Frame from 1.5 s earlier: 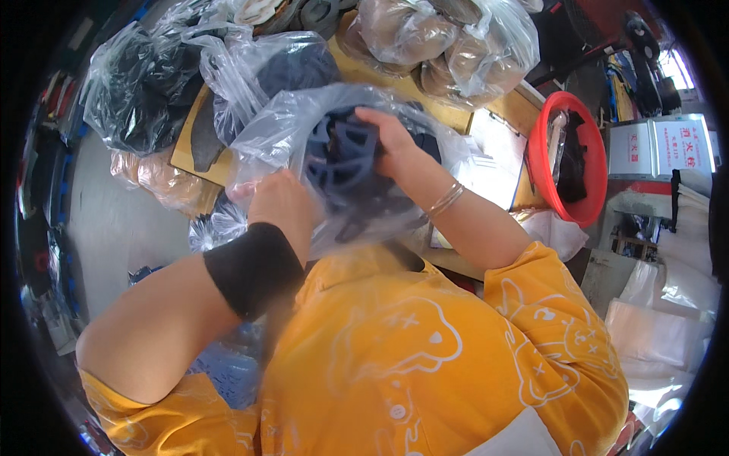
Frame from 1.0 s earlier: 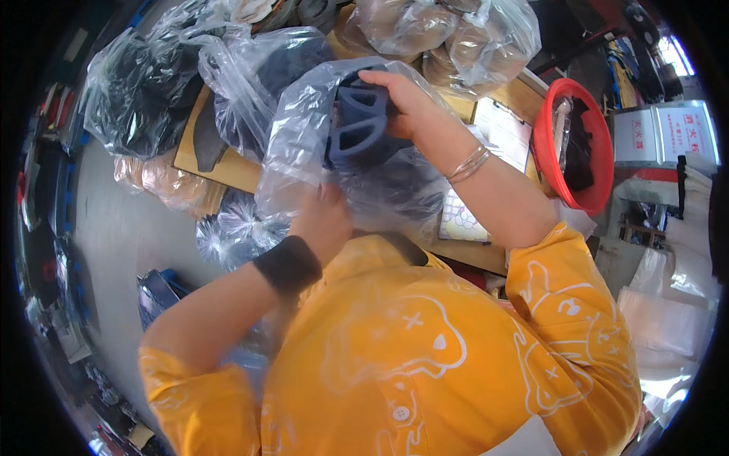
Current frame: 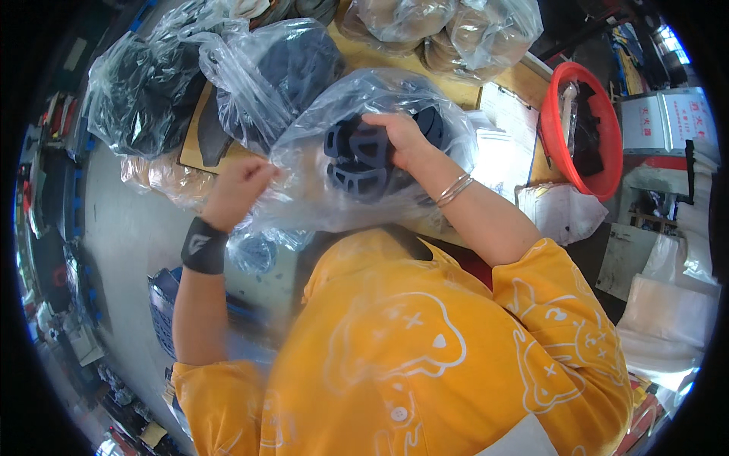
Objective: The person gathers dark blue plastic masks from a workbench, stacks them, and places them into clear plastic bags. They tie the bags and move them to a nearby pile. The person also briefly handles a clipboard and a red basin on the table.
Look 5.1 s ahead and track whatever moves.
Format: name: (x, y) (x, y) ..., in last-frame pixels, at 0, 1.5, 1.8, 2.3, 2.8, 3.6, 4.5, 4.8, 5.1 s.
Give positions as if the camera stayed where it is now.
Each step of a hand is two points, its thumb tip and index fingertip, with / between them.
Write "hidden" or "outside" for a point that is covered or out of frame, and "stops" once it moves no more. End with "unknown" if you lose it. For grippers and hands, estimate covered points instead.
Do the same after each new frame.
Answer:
stack of dark blue plastic masks: (359, 157) (356, 147) (403, 159) (404, 164) (406, 149) (346, 150) (357, 160) (383, 138) (395, 144)
clear plastic bag for masks: (364, 150) (370, 142) (391, 144) (393, 150) (394, 147) (348, 138) (381, 146) (415, 141) (419, 144)
left hand: (258, 170)/(255, 155) (254, 179)/(254, 124) (398, 225)/(424, 181) (375, 140)/(373, 129) (383, 135)/(380, 121) (321, 133)/(318, 114) (344, 158)/(319, 126) (299, 216)/(293, 174) (267, 198)/(277, 175)
right hand: (363, 119)/(370, 111) (355, 150)/(379, 116) (412, 184)/(403, 162) (442, 145)/(448, 139) (441, 128)/(451, 119) (374, 140)/(373, 124) (433, 242)/(430, 209) (529, 184)/(529, 181) (565, 159)/(562, 144)

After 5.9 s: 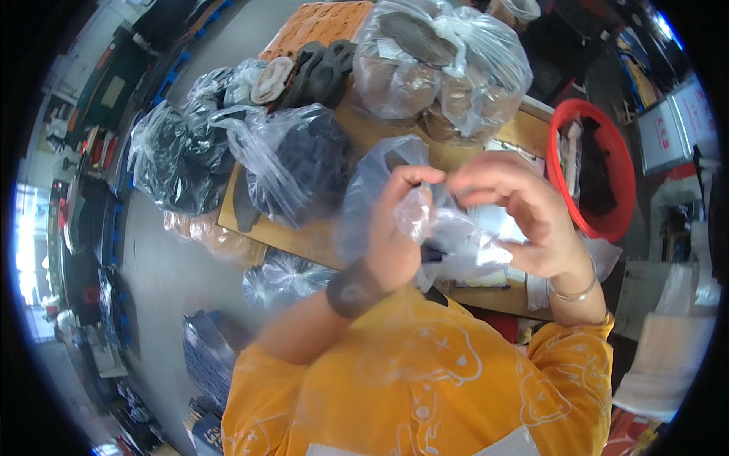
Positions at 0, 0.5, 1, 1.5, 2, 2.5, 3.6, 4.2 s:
clear plastic bag for masks: (399, 205) (394, 208) (380, 200) (370, 181) (377, 189) (371, 177) (365, 172) (365, 181)
left hand: (442, 205)/(449, 183) (384, 243)/(364, 186) (383, 197)/(384, 177) (379, 196)/(393, 186) (258, 177)/(235, 159) (312, 179)/(312, 147) (339, 170)/(351, 164) (353, 172)/(362, 168)
right hand: (469, 248)/(467, 178) (418, 183)/(412, 192) (416, 138)/(411, 170) (359, 203)/(374, 148) (371, 186)/(375, 172) (380, 160)/(377, 154) (340, 181)/(339, 174) (295, 160)/(292, 155)

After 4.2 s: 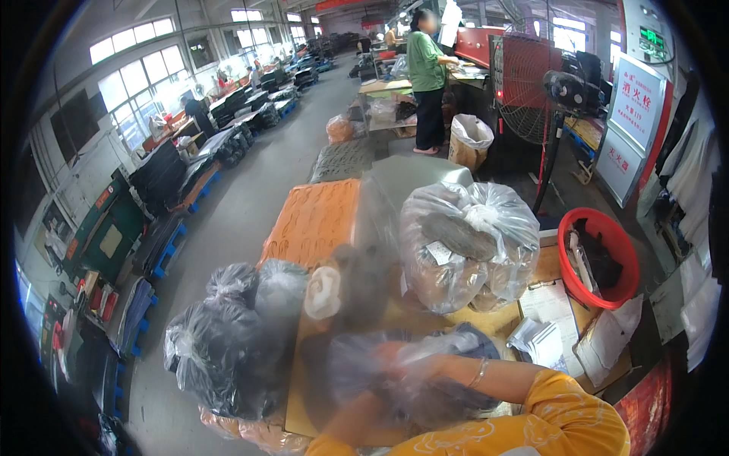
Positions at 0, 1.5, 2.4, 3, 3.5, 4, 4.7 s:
clear plastic bag for masks: (453, 370) (459, 387) (461, 387) (462, 384) (449, 387) (454, 383) (457, 377)
left hand: (421, 363)/(426, 357) (415, 355)/(410, 354) (402, 341)/(415, 338) (409, 367)/(417, 356) (425, 375)/(422, 365) (415, 389)/(412, 376) (413, 380)/(402, 369)
right hand: (385, 371)/(378, 367) (412, 352)/(416, 349) (413, 344)/(414, 342) (414, 361)/(404, 356) (434, 354)/(430, 351) (440, 346)/(449, 336) (429, 381)/(426, 374)

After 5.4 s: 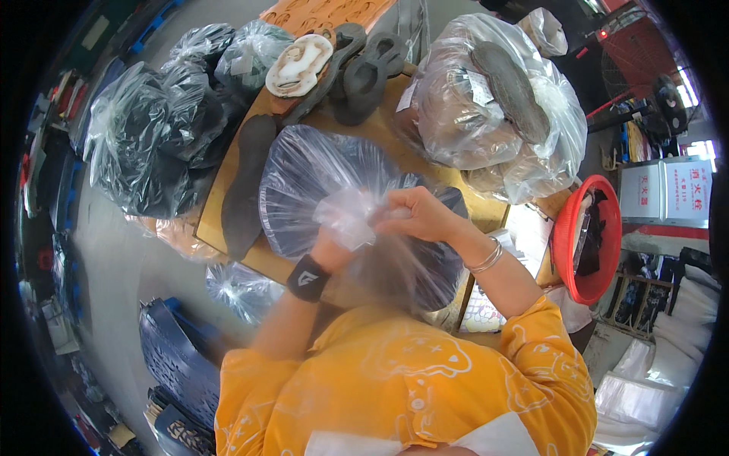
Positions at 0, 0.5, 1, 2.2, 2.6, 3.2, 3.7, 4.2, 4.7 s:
clear plastic bag for masks: (416, 251) (418, 246) (405, 265) (414, 253) (416, 254) (413, 261) (425, 263) (424, 244) (426, 289)
clear bag of dark blue masks: (319, 182) (313, 185) (318, 184) (315, 176) (314, 181) (316, 183) (320, 186) (315, 172) (313, 226)
left hand: (370, 212)/(376, 210) (373, 208)/(369, 181) (374, 201)/(386, 208) (361, 198)/(362, 191) (368, 199)/(368, 197) (366, 216)/(375, 203) (368, 248)/(376, 236) (366, 226)/(380, 215) (389, 293)/(393, 278)
right hand: (378, 228)/(395, 219) (338, 226)/(345, 210) (391, 214)/(398, 202) (386, 219)/(388, 218) (390, 198)/(384, 188) (385, 199)/(380, 197) (390, 204)/(382, 205) (476, 224)/(480, 215) (461, 295)/(446, 281)

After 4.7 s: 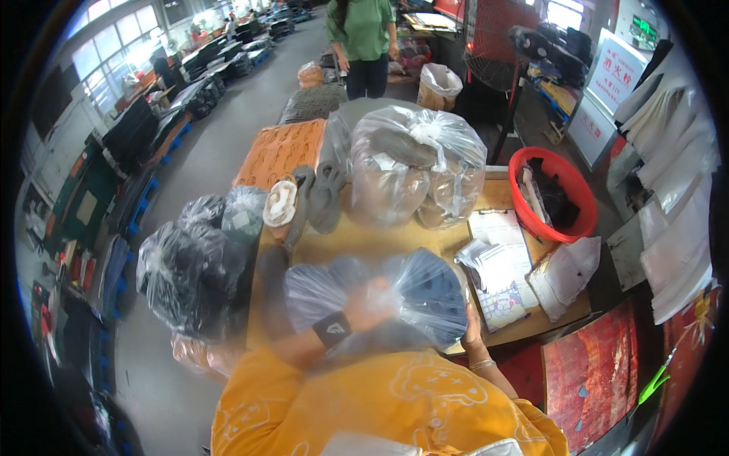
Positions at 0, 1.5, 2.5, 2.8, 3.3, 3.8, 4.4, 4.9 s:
clear plastic bag for masks: (424, 299) (206, 421) (220, 391) stops
clear bag of dark blue masks: (328, 294) (209, 455) (223, 417) stops
tied bag bundle of dark masks: (283, 369) (283, 369) (311, 417) (311, 414) (286, 423) (259, 421) (249, 416) (244, 409)
left hand: (395, 309)/(393, 300) (217, 445)/(214, 445) (299, 421)/(293, 412) (312, 415)/(313, 413) (298, 439)/(300, 440) (273, 431)/(273, 434) (258, 425)/(258, 427) (253, 416)/(249, 418)
right hand: (470, 303)/(455, 303) (289, 335)/(288, 309) (309, 313)/(301, 290) (326, 295)/(310, 284) (292, 325)/(276, 307) (297, 326)/(279, 308) (296, 327)/(280, 308) (302, 325)/(284, 306)

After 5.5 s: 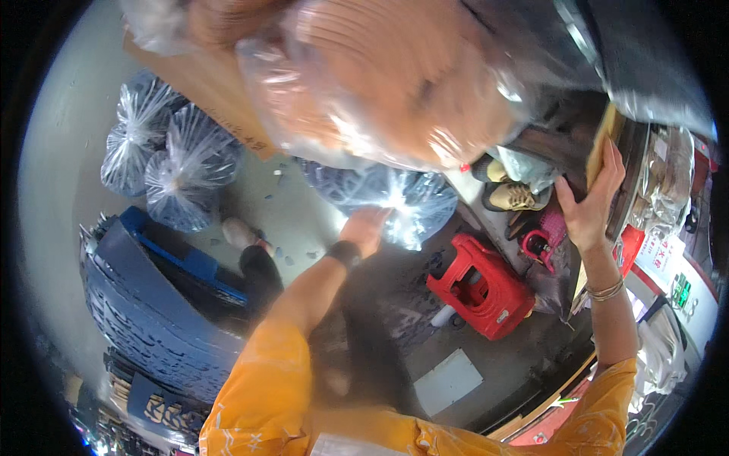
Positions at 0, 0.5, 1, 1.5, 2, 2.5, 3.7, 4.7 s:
tied bag bundle of dark masks: (387, 199) (385, 185) (363, 246) (174, 271) (131, 127) (127, 134) stops
tied bag bundle of dark masks: hidden hidden (366, 186) (366, 186) (366, 186) (366, 186) (356, 195) (184, 162)
left hand: (377, 233)/(388, 209) (400, 203)/(392, 198) (365, 289)/(354, 274) (193, 306)/(180, 298) (124, 154)/(119, 154) (232, 198)/(227, 169) (376, 219)/(372, 218) (188, 187)/(184, 182)
right hand: (559, 177)/(607, 141) (551, 163)/(605, 133) (537, 151)/(592, 121) (555, 167)/(596, 135) (586, 185)/(616, 156) (577, 178)/(613, 145) (563, 159)/(604, 127) (575, 172)/(609, 137)

